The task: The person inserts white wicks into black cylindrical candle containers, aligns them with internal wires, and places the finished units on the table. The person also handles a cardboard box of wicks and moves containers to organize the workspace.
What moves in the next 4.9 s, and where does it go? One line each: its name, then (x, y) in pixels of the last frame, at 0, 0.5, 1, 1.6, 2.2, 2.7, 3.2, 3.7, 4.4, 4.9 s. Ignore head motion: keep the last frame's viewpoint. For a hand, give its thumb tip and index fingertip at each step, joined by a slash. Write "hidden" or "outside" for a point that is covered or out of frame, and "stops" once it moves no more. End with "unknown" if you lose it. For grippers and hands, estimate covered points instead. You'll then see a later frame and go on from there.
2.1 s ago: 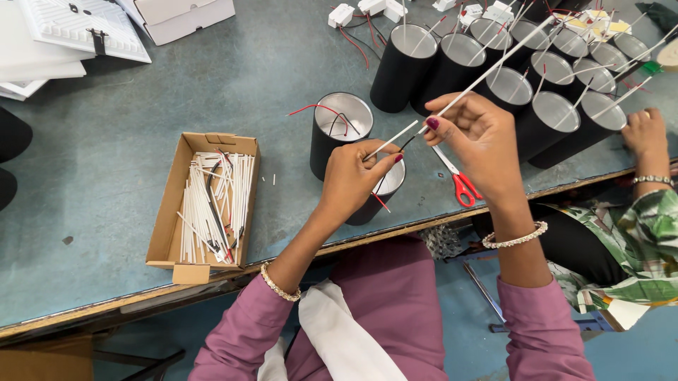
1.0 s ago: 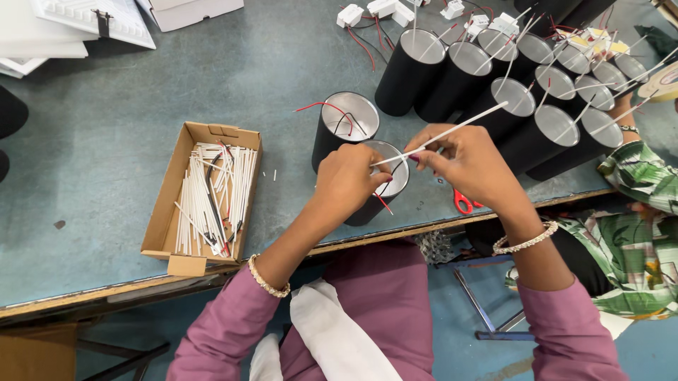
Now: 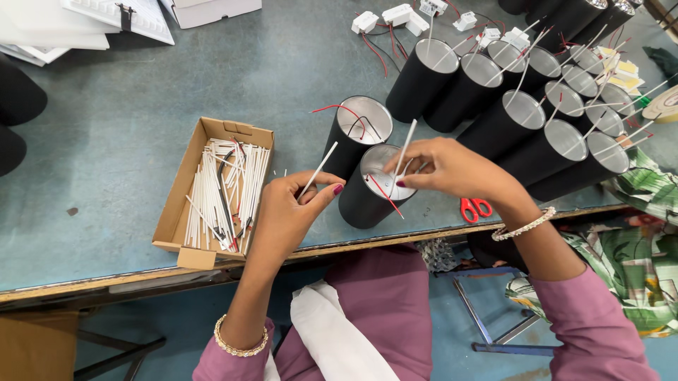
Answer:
thin white wick tube: (403, 157) (406, 172) (429, 160) stops
thin white wick tube: (318, 169) (307, 161) (312, 165) (297, 159) (302, 161) (303, 162) (299, 159) (296, 156) (299, 154) (301, 155)
left hand: (339, 189)/(339, 183) (314, 171)/(329, 174) (301, 151)/(336, 164) (280, 144)/(317, 154) (283, 147)/(318, 157) (281, 146)/(317, 159) (302, 149)/(319, 156) (327, 159)/(329, 154) stops
right hand: (404, 183)/(389, 170) (396, 190)/(394, 177) (394, 207)/(385, 196) (387, 190)/(382, 185) (378, 185)/(371, 182) stops

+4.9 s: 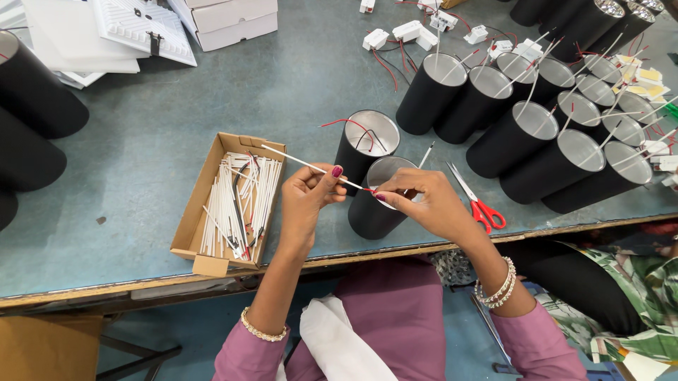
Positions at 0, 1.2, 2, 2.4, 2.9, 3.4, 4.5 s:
thin white wick tube: (311, 166) (368, 115) (447, 134) (460, 140) (451, 130) (409, 137) (376, 163)
left hand: (335, 171)/(337, 169) (407, 146)/(392, 143) (392, 166)/(388, 158) (386, 183)/(383, 174) (384, 180)/(382, 174) (386, 177)/(385, 171) (373, 184)/(371, 175)
right hand: (381, 197)/(376, 192) (403, 163)/(404, 145) (414, 154)/(411, 153) (410, 159)/(411, 155) (415, 157)/(416, 158) (395, 167)/(392, 169) (381, 179)/(385, 173)

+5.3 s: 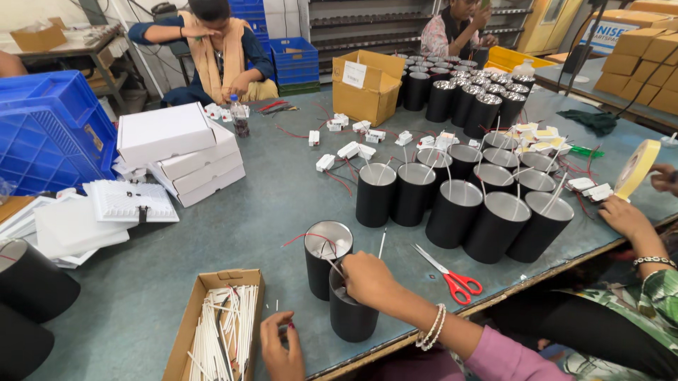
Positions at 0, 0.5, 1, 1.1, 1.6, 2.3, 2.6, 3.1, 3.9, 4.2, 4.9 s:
black cylindrical container: (354, 305) (354, 305) (354, 305) (354, 305) (354, 305) (354, 305) (362, 298) (395, 217) stops
black cylindrical container: (327, 259) (327, 259) (327, 259) (327, 259) (327, 259) (327, 259) (327, 259) (327, 259) (351, 291) (344, 309) (344, 309)
thin white wick tube: (380, 250) (380, 250) (380, 250) (380, 250) (380, 250) (380, 250) (392, 266) (418, 192) stops
thin white wick tube: (337, 269) (343, 272) (347, 259) (346, 259) (348, 266) (345, 275) (342, 271) (384, 193) (408, 183) hidden hidden
left hand: (290, 326)/(289, 313) (296, 318)/(297, 308) (348, 267)/(339, 258) (348, 266)/(339, 260) (345, 271)/(344, 262) (303, 310)/(305, 297) (317, 331)/(322, 327) (319, 321)/(324, 326) (369, 321)/(318, 278) (263, 305)/(245, 317) (239, 315)/(231, 325)
right hand: (352, 279)/(349, 278) (340, 265)/(337, 257) (346, 253)/(343, 247) (346, 253)/(344, 249) (345, 252)/(348, 248) (356, 335)/(397, 274) (348, 329)/(380, 288) (386, 242)/(412, 227) (389, 236)/(394, 254) stops

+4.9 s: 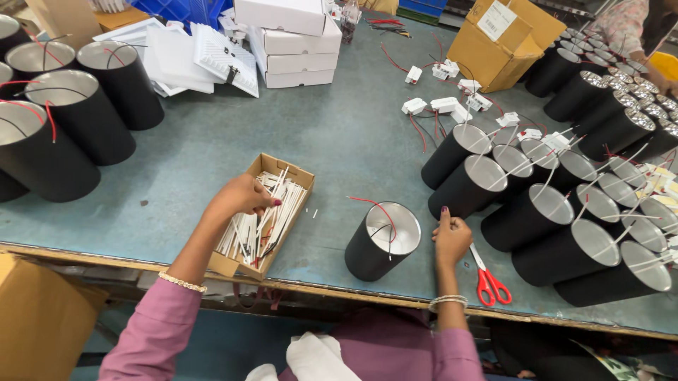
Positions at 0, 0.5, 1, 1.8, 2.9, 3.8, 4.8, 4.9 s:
thin white wick tube: (273, 193) (296, 148) (324, 192) (330, 195) (330, 194) (333, 196) (328, 189) (331, 189)
thin white wick tube: (270, 195) (290, 152) (321, 195) (331, 198) stops
left hand: (277, 203)/(266, 207) (290, 178)/(294, 179) (325, 196)/(329, 187) (336, 194)/(335, 191) (336, 194)/(335, 190) (339, 196)/(338, 193) (350, 208)/(359, 200) (350, 209)/(360, 202)
right hand: (444, 211)/(439, 226) (428, 237)/(428, 223) (383, 230)/(378, 223) (379, 235)/(374, 239) stops

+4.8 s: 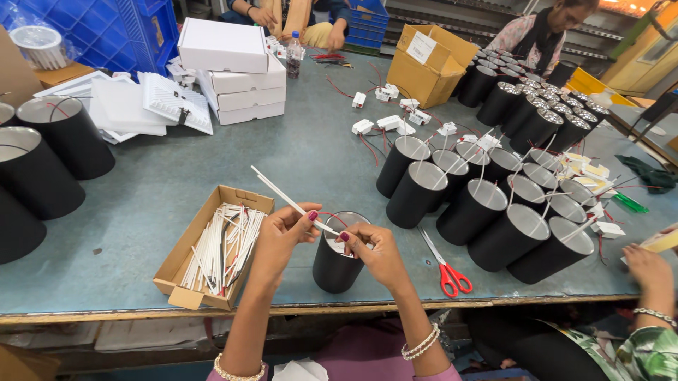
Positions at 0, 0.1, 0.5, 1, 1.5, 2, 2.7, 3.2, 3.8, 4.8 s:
thin white wick tube: (290, 200) (293, 200) (298, 196) (291, 202) (292, 213) (362, 168) (410, 202) (402, 184) (391, 192) (371, 206)
thin white wick tube: (298, 207) (297, 205) (307, 208) (299, 208) (303, 210) (284, 199) (339, 211) (337, 217) (342, 210) (333, 220)
left hand: (313, 214)/(320, 207) (313, 215)/(321, 209) (316, 215)/(326, 214) (320, 218)/(325, 223) (334, 228)/(337, 227) (304, 215)/(314, 209) (346, 231)/(342, 222) (346, 233)/(343, 224) (345, 232)/(345, 222) (339, 232)/(339, 221)
right hand: (345, 235)/(341, 241) (346, 236)/(340, 241) (342, 237)/(339, 243) (342, 239)/(338, 243) (343, 237)/(340, 237) (362, 220)/(360, 219) (374, 215)/(367, 208) (368, 201)/(366, 198) (364, 209)/(361, 204) (358, 223)/(353, 218)

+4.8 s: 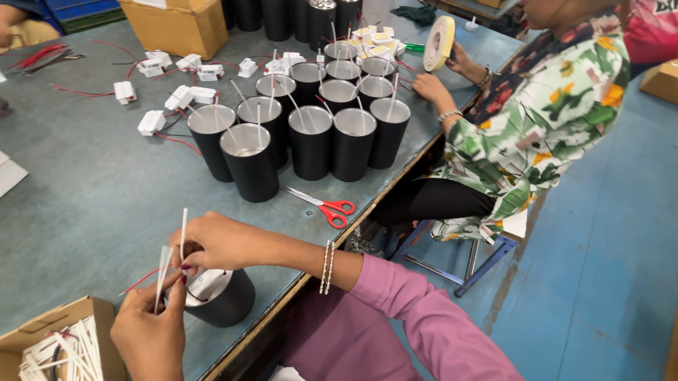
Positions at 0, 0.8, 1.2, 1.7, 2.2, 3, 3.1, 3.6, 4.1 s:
thin white wick tube: (183, 237) (186, 238) (188, 241) (164, 275) (161, 274) (161, 284) stops
thin white wick tube: (162, 277) (176, 276) (182, 271) outside outside (100, 379) (105, 375) stops
left hand: (180, 282)/(170, 271) (177, 294)/(170, 290) (183, 290)/(174, 293) (57, 371)/(88, 345) outside outside/(120, 352) (75, 378)/(125, 348) (77, 380)/(130, 349) (79, 375)/(133, 343)
right hand: (186, 265)/(175, 264) (182, 268)/(179, 268) (186, 280)/(186, 277) (195, 293)/(196, 288) (185, 297)/(185, 293) (197, 272)/(194, 273) (203, 289)/(203, 291) (201, 297)/(203, 296) (204, 296)/(202, 296)

